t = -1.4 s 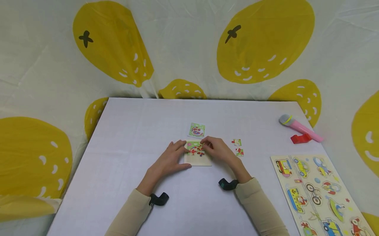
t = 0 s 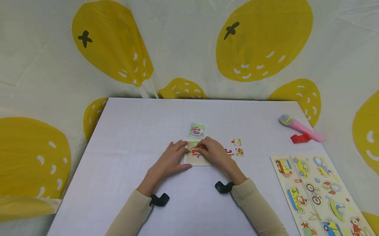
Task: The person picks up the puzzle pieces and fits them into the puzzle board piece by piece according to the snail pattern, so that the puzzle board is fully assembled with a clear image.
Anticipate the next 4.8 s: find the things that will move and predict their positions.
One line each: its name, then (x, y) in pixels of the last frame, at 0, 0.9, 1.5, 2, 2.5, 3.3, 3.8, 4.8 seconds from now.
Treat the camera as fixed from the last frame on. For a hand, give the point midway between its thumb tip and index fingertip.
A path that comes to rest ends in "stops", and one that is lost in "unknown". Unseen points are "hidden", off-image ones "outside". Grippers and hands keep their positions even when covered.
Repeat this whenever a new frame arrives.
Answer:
pale green jigsaw piece with red tab: (236, 142) (236, 142) (236, 142) hidden hidden (237, 142) (237, 141) (230, 139)
right hand: (201, 150) (202, 149) (211, 144) (226, 139) (238, 137) (244, 142) (246, 141) (239, 138)

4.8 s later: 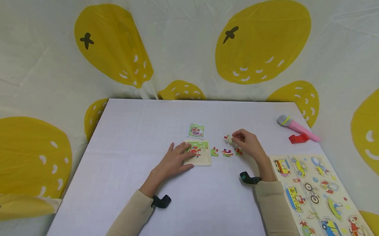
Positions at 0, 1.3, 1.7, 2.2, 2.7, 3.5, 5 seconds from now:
pale green jigsaw piece with red tab: (229, 139) (206, 150) stops
right hand: (238, 138) (212, 149) (211, 150) (209, 152) (209, 152) (212, 152) (217, 151)

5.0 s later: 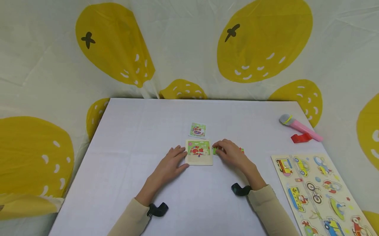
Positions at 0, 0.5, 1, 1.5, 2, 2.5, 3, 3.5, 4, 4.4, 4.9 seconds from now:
green corner jigsaw piece: (216, 151) (214, 149) (204, 152) (195, 156) (192, 157) stops
right hand: (218, 150) (219, 146) (210, 148) (200, 153) (197, 155) (195, 157) (195, 157) (203, 152) (217, 150) (228, 150) (233, 152)

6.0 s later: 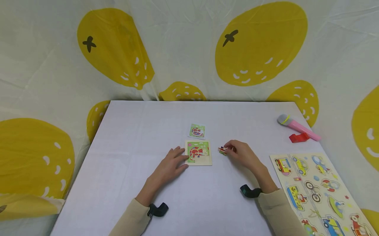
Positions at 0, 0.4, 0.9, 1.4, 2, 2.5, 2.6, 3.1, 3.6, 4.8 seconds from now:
red and purple striped jigsaw piece: (223, 151) (215, 151) (204, 155) (198, 157) stops
right hand: (230, 150) (221, 150) (211, 154) (204, 157) (203, 157) (204, 157) (204, 157) (215, 151) (232, 149) (243, 149)

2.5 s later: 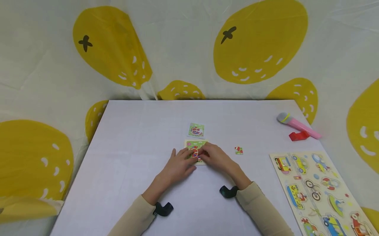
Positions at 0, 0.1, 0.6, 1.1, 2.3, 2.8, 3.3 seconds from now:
red and green corner jigsaw piece: (239, 151) (239, 151) (239, 151) hidden (239, 149) (230, 147) (216, 151)
right hand: (203, 157) (203, 156) (215, 151) (232, 148) (243, 148) (235, 144) (220, 151)

